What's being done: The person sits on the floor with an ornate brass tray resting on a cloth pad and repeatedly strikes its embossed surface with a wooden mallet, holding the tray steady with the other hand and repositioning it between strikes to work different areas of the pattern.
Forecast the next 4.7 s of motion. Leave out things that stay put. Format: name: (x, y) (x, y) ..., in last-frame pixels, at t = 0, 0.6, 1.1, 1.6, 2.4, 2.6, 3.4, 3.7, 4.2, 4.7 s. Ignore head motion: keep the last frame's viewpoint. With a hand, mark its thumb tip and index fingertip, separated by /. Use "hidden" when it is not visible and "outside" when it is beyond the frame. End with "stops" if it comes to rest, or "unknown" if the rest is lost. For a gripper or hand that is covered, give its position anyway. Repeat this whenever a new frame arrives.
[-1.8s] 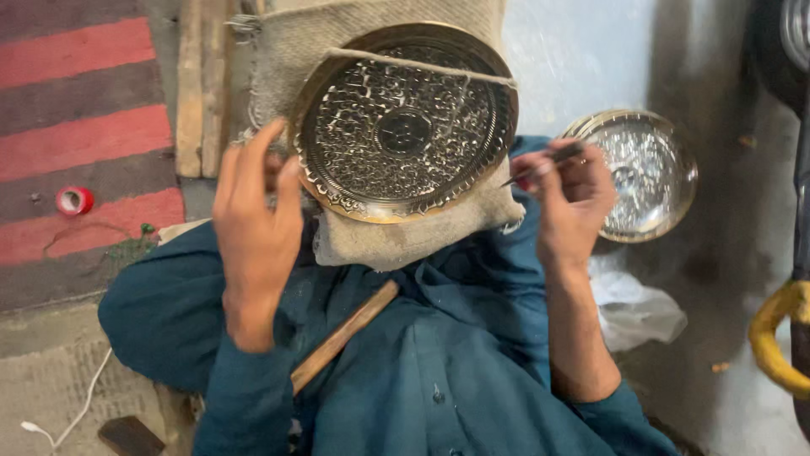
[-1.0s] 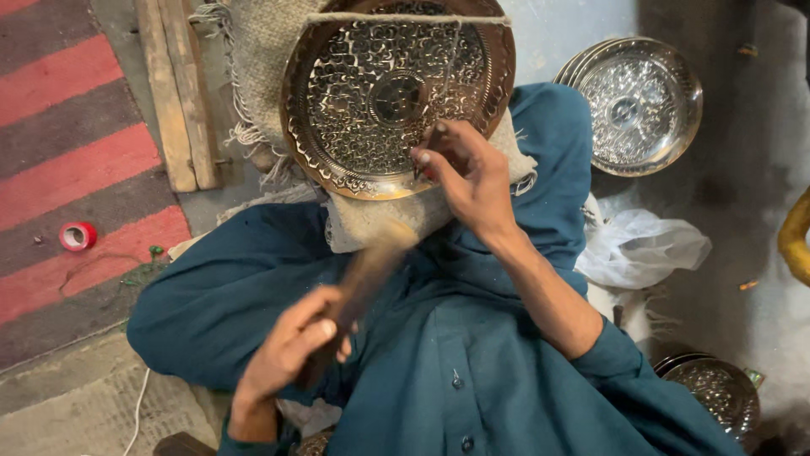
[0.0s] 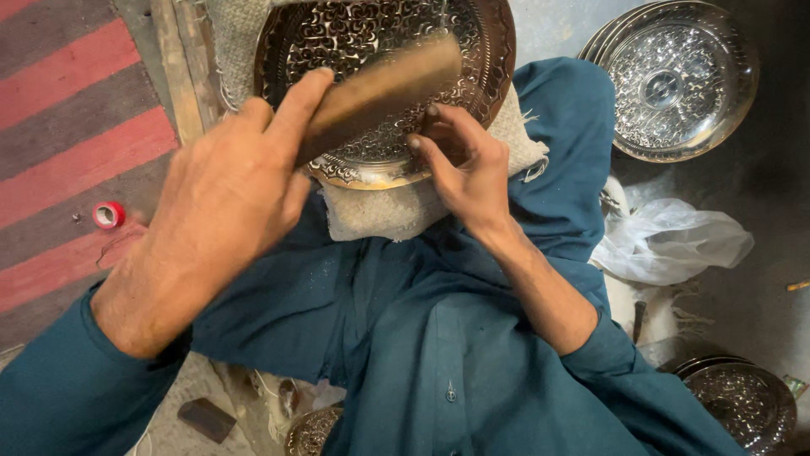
wooden mallet stick: (310, 134) (324, 108) (270, 133) (287, 117) (267, 135) (315, 115) (304, 119) (302, 119) (282, 133) (304, 108)
left hand: (284, 161)/(318, 75) (287, 154)/(328, 69) (285, 145)/(321, 70) (285, 151)/(320, 60) (271, 135)/(314, 67) (297, 176)/(308, 75) (294, 157)/(323, 67) (281, 141)/(329, 65) (277, 142)/(322, 66) (275, 146)/(311, 57)
right hand: (416, 137)/(427, 105) (417, 143)/(427, 116) (414, 141)/(418, 118) (415, 133)/(420, 103) (418, 137)/(427, 110) (424, 133)/(433, 104) (421, 137)/(432, 105) (420, 134)/(430, 103) (419, 139)/(426, 115) (427, 133)/(436, 102)

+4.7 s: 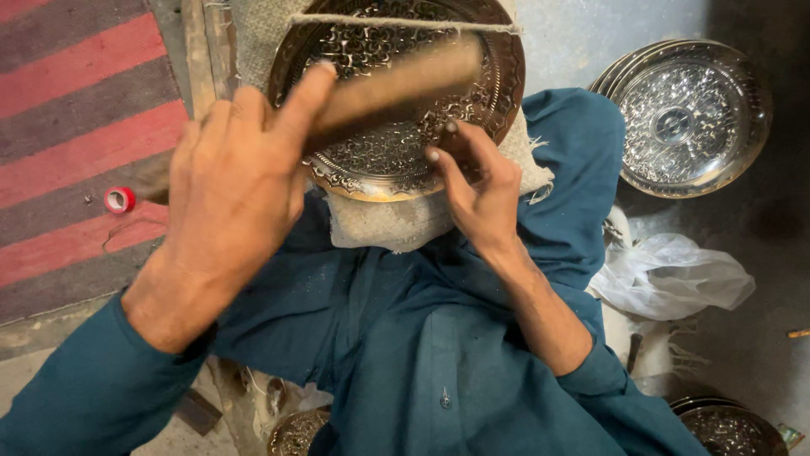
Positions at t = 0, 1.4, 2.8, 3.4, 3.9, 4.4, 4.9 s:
wooden mallet stick: (310, 124) (304, 157) (290, 148) (320, 145) (313, 150) (323, 135) (309, 128)
left hand: (284, 151)/(326, 69) (300, 173)/(332, 92) (278, 142)/(335, 76) (305, 177)/(325, 93) (301, 168)/(333, 93) (297, 168)/(321, 83) (286, 151)/(322, 78)

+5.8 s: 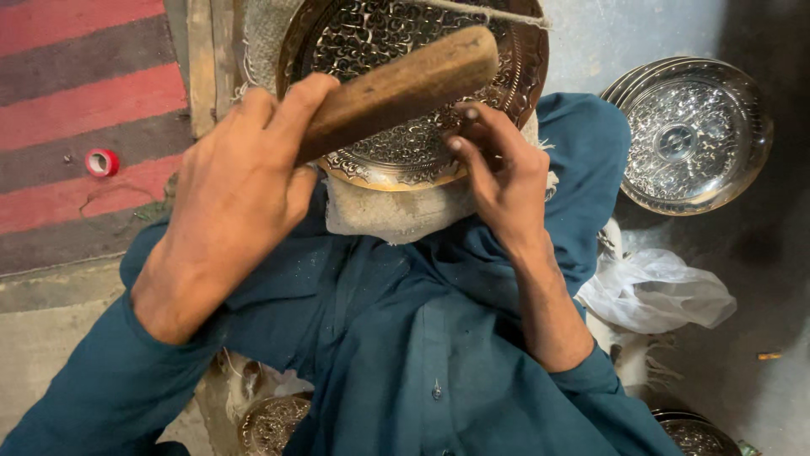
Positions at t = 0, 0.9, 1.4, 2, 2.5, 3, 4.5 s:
wooden mallet stick: (329, 122) (338, 114) (313, 130) (333, 103) (318, 145) (173, 277) (269, 172)
small metal chisel: (464, 125) (463, 125) (463, 125) (463, 126) (558, 114) (644, 23) hidden
left hand: (299, 165)/(324, 78) (302, 144)/(347, 71) (294, 137)/(344, 68) (299, 145)/(332, 55) (285, 199)/(287, 114) (211, 278)/(186, 277) (298, 173)/(279, 159)
right hand: (459, 143)/(468, 108) (454, 139)/(468, 108) (455, 143)/(466, 115) (458, 138)/(470, 108) (543, 118)/(558, 100) outside (515, 187)/(525, 167)

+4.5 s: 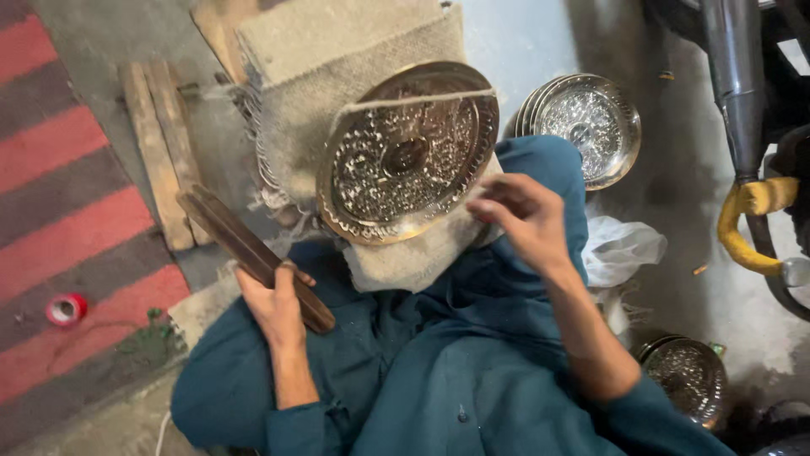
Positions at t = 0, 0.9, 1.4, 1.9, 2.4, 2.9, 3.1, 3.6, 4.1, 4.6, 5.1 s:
wooden mallet stick: (256, 260) (354, 244) (334, 214) (337, 211) (360, 184) (340, 206) (344, 203) (354, 197) (367, 210) (347, 218) (362, 190)
left hand: (284, 252)/(261, 245) (357, 278)/(349, 205) (326, 239)/(347, 162) (325, 224)/(360, 150) (323, 212)/(360, 149) (329, 212)/(363, 150) (334, 214)/(363, 150) (345, 218)/(369, 146) (360, 251)/(365, 170) (335, 238)/(362, 160) (335, 230)/(356, 157)
right hand: (482, 203)/(484, 186) (429, 174)/(432, 149) (426, 172)/(429, 140) (427, 170)/(429, 141) (428, 172)/(434, 141) (428, 176)/(427, 153) (428, 177)/(427, 154) (428, 175)/(432, 165) (439, 178)/(442, 155) (434, 176)/(438, 149) (431, 173)/(438, 143)

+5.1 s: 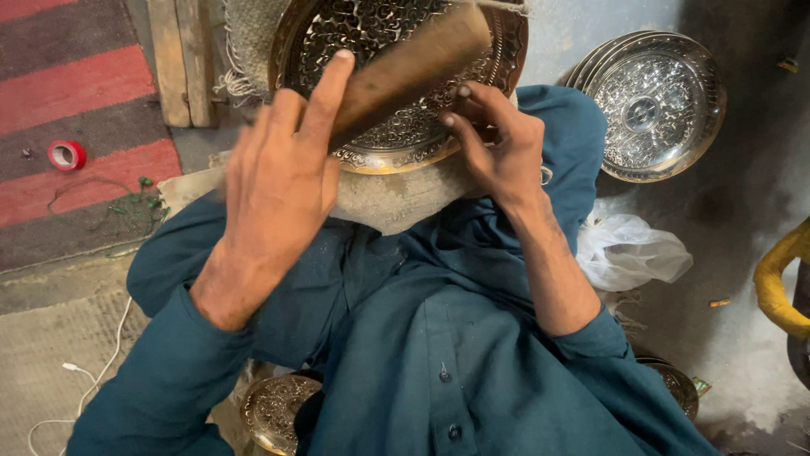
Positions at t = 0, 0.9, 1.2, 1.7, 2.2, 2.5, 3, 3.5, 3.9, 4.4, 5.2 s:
wooden mallet stick: (351, 108) (322, 125) (346, 108) (328, 128) (343, 130) (341, 133) (355, 108) (333, 131) (333, 128) (349, 99) (328, 305)
small metal chisel: (459, 101) (457, 100) (456, 100) (462, 98) (457, 98) (457, 97) (457, 96) (457, 95) (457, 94) (457, 93) (591, 67)
left hand: (316, 146)/(345, 65) (305, 127)/(342, 65) (313, 146)/(337, 60) (302, 160)/(329, 78) (317, 166)/(337, 84) (313, 149)/(344, 70) (312, 145)/(341, 72) (309, 145)/(342, 72) (308, 148)/(336, 68) (314, 153)/(325, 57) (326, 328)/(339, 275)
right hand: (445, 112)/(462, 77) (450, 120)/(455, 91) (450, 112)/(460, 80) (456, 109)/(465, 77) (452, 112)/(463, 77) (450, 113)/(460, 83) (449, 111)/(461, 77) (452, 112)/(456, 82) (455, 114)/(461, 81) (450, 107)/(463, 73) (579, 68)/(584, 57)

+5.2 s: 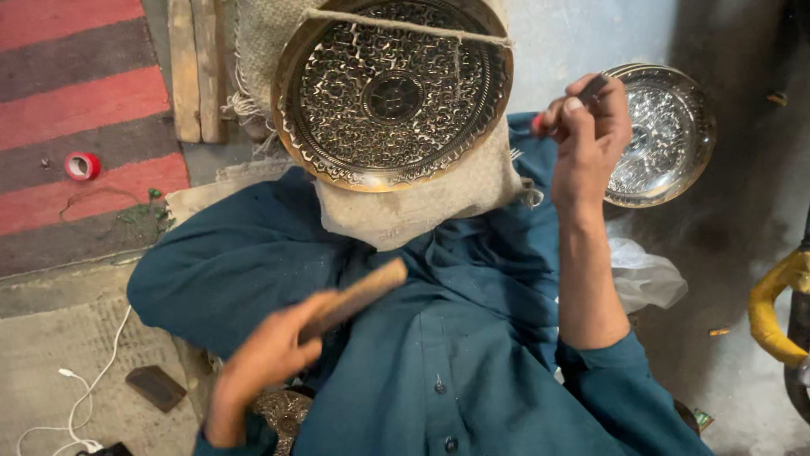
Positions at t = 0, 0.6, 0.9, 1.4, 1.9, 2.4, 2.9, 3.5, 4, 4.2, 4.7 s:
wooden mallet stick: (323, 319) (352, 327) (352, 327) (352, 327) (352, 327) (352, 327) (352, 327) (362, 316) (324, 320) (296, 264) (322, 165)
small metal chisel: (582, 96) (539, 37) (555, 22) (551, 60) hidden hidden hidden (499, 143) (435, 136) (433, 140) (428, 141)
left hand: (320, 343)/(336, 290) (316, 142)/(302, 137) (289, 91)/(286, 67) (289, 92)/(285, 60) (286, 63)/(280, 18) (290, 58)/(281, 12) (289, 102)/(272, 58) (363, 342)/(358, 312) (312, 333)/(329, 304) (309, 298)/(312, 265) (297, 213)/(311, 131)
right hand: (571, 97)/(576, 87) (515, 49)/(508, 43) (527, 19)/(516, 22) (542, 16)/(523, 76) (444, 72)/(421, 78) (410, 50)/(394, 60) (450, 60)/(455, 53) (490, 152)/(495, 132) (419, 147)/(426, 129) (417, 145)/(424, 123) (416, 153)/(426, 130)

